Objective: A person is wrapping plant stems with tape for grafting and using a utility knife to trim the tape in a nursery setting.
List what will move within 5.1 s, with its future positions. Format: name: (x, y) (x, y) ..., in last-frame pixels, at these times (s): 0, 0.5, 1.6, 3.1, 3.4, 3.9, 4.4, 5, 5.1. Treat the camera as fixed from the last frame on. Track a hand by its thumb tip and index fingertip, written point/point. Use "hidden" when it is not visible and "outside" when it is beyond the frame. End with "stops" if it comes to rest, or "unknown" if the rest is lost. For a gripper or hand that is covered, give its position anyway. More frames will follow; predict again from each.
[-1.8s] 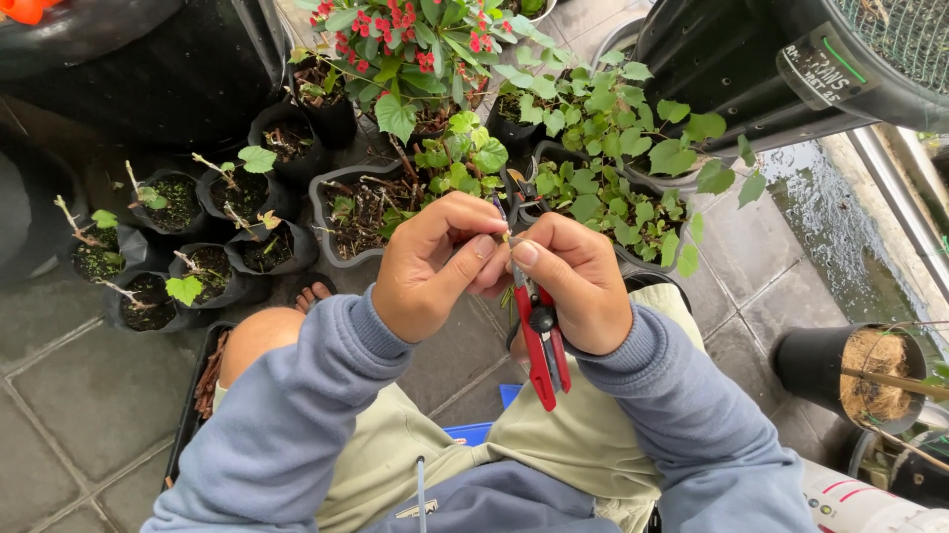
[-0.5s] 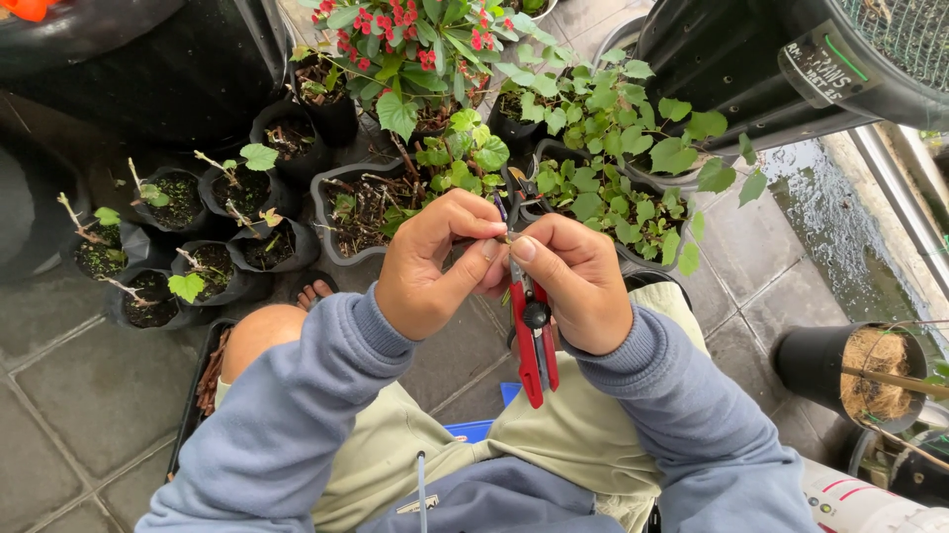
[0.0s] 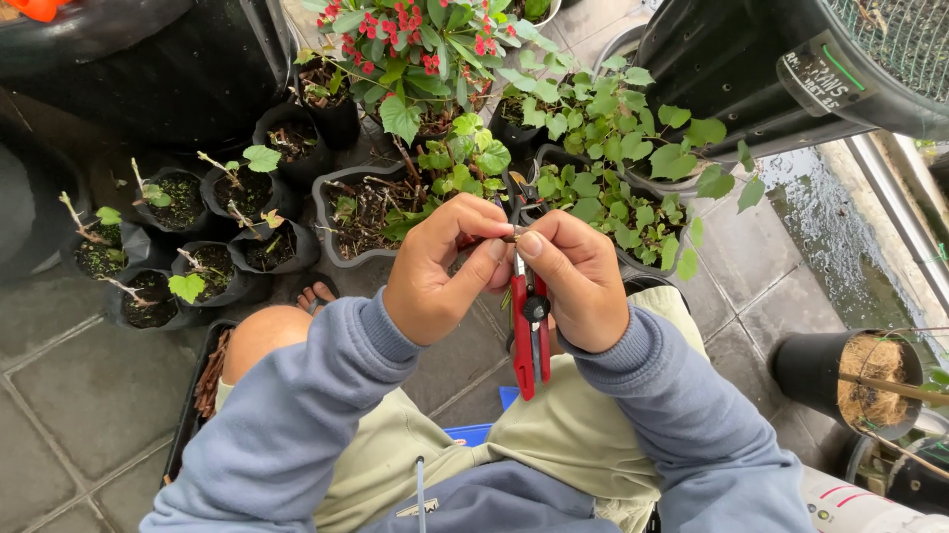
left hand: (498, 239)/(509, 238) (486, 229)/(501, 232) (488, 236)/(502, 242) (479, 233)/(495, 238) (485, 234)/(501, 240) (497, 240)/(508, 246) (487, 235)/(514, 236) stops
right hand: (520, 238)/(518, 269) (517, 242)/(513, 268) (526, 250)/(521, 274) (508, 252)/(509, 278) (515, 252)/(516, 279) (529, 250)/(530, 279) (514, 246)/(507, 273) stops

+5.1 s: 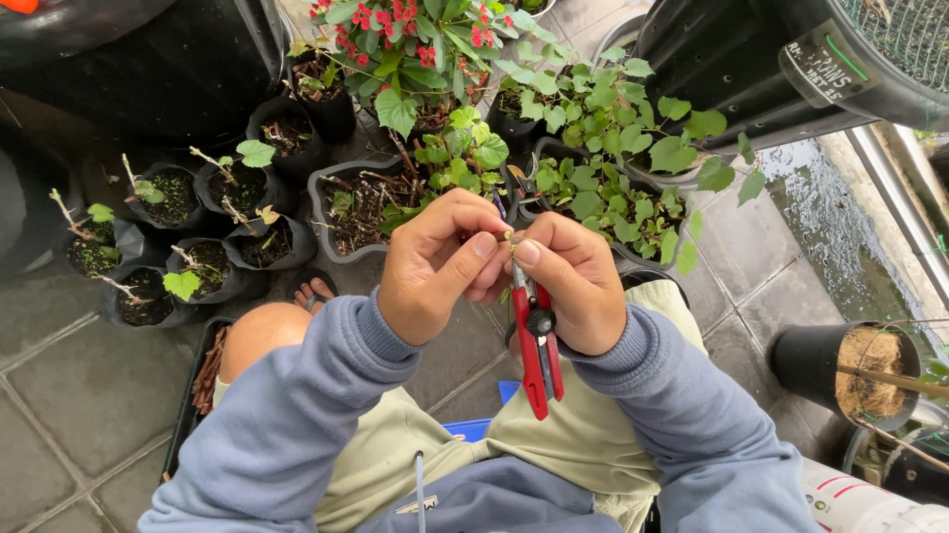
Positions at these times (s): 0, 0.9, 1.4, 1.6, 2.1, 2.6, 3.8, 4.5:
left hand: (485, 235)/(505, 234) (491, 242)/(508, 241) (485, 243)/(500, 237) (485, 243)/(500, 239) (487, 245)/(500, 243) (490, 250)/(500, 245) (487, 248)/(488, 245) (495, 257)/(496, 257)
right hand: (508, 248)/(506, 278) (508, 251)/(506, 279) (518, 255)/(519, 283) (517, 254)/(521, 282) (513, 257)/(517, 286) (517, 264)/(524, 292) (522, 254)/(523, 280) (519, 254)/(525, 283)

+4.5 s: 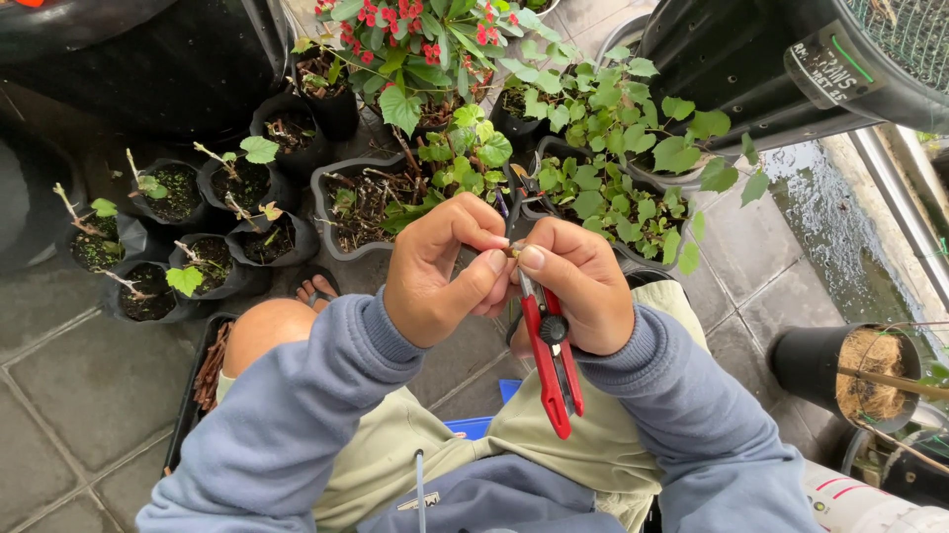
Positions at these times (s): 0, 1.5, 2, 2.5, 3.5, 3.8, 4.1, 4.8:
left hand: (500, 254)/(501, 254) (490, 236)/(504, 241) (494, 238)/(509, 244) (500, 243)/(514, 247) (491, 239)/(507, 239) stops

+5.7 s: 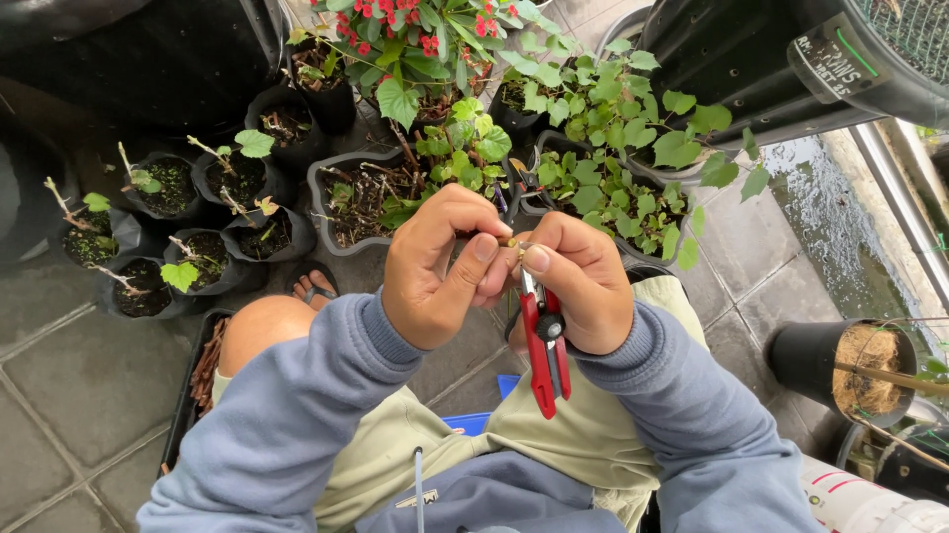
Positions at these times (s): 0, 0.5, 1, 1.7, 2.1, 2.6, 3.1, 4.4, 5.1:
red utility knife: (546, 336) (548, 338) (548, 339) (550, 337) (551, 338) (550, 338) (544, 296) (526, 267) (525, 260)
brown woody stem cutting: (506, 241) (508, 245) (510, 249) (507, 241) (508, 244) (512, 250) (491, 222) (440, 181) (442, 190)
left hand: (482, 231)/(504, 233) (487, 233)/(506, 234) (494, 239)/(512, 243) (487, 237)/(502, 231) (484, 236)/(502, 239) (494, 241)/(511, 247) (481, 219)/(499, 215) (473, 186)/(459, 145) (505, 208)/(465, 150)
right hand: (520, 253)/(522, 279) (515, 255)/(520, 283) (510, 259)/(520, 291) (518, 255)/(519, 286) (523, 253)/(524, 283) (521, 252)/(533, 285) (558, 222)/(538, 248) (500, 191)/(495, 205) (465, 244)/(483, 174)

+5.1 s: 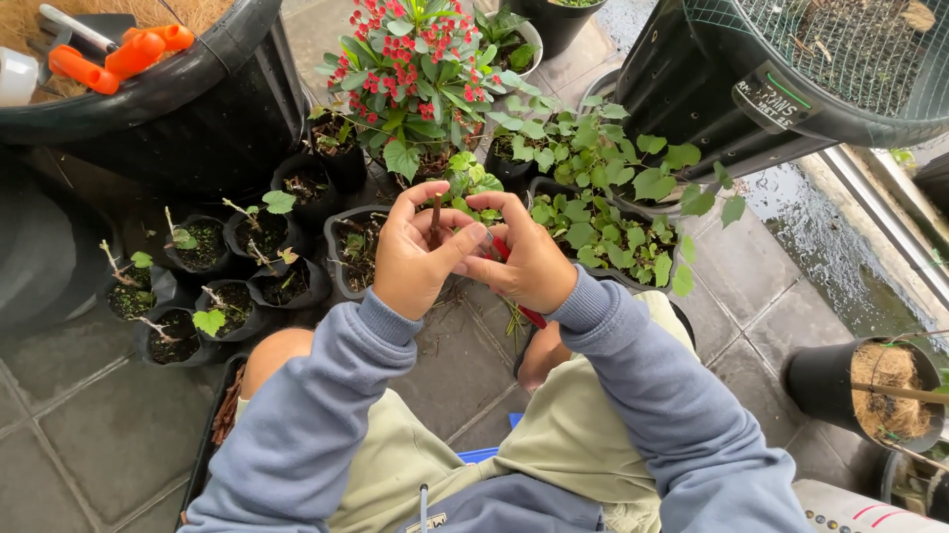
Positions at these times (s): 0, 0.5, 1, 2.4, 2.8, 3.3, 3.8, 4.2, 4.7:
red utility knife: (513, 278) (506, 235) (546, 227) (553, 245) (548, 252) (546, 253) (488, 284) (480, 325) (489, 338)
brown woody stem cutting: (436, 221) (421, 221) (445, 240) (487, 246) (489, 254) (477, 222) (420, 247) (402, 229) (409, 233)
left hand: (489, 232)/(454, 188) (468, 217)/(434, 182) (473, 234)/(481, 203) (483, 246)/(504, 238) (477, 250)/(502, 246) (460, 217)/(477, 260) (383, 181)/(412, 217) (355, 186)/(409, 225) (364, 194)/(416, 236)
right hand: (459, 267)/(472, 208) (477, 259)/(479, 254) (501, 236)/(507, 227) (498, 265)/(507, 243) (491, 264)/(501, 253) (497, 242)/(505, 238) (452, 287)/(462, 266) (460, 286)/(449, 305) (453, 292)/(452, 317)

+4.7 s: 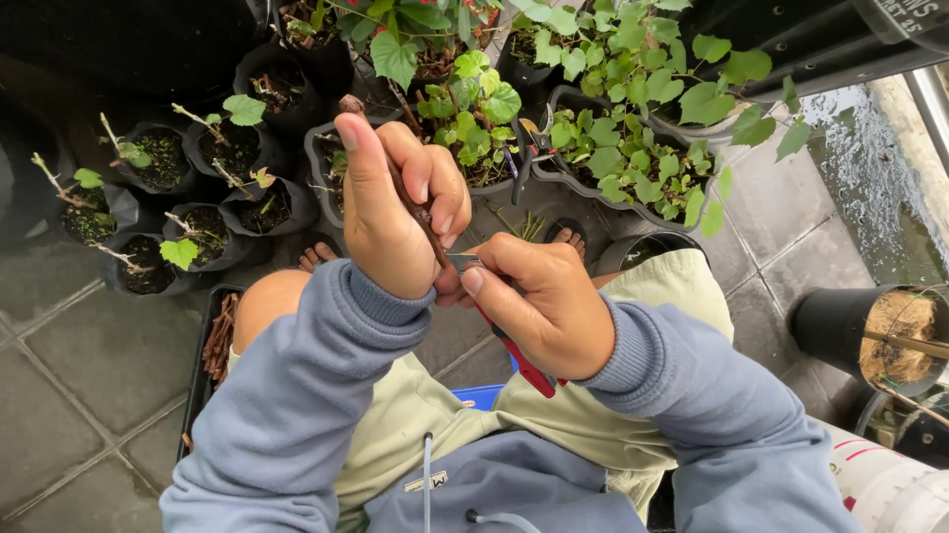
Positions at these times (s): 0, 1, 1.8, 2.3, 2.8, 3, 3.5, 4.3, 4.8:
red utility knife: (510, 333) (495, 336) (484, 333) (487, 338) (493, 342) stops
left hand: (337, 131)/(415, 193) (329, 143)/(412, 198) (314, 148)/(401, 195) (320, 143)/(405, 193) (324, 142)/(403, 197) (329, 145)/(408, 200) (330, 143)/(408, 201) (348, 147)/(418, 206) (350, 148)/(420, 207)

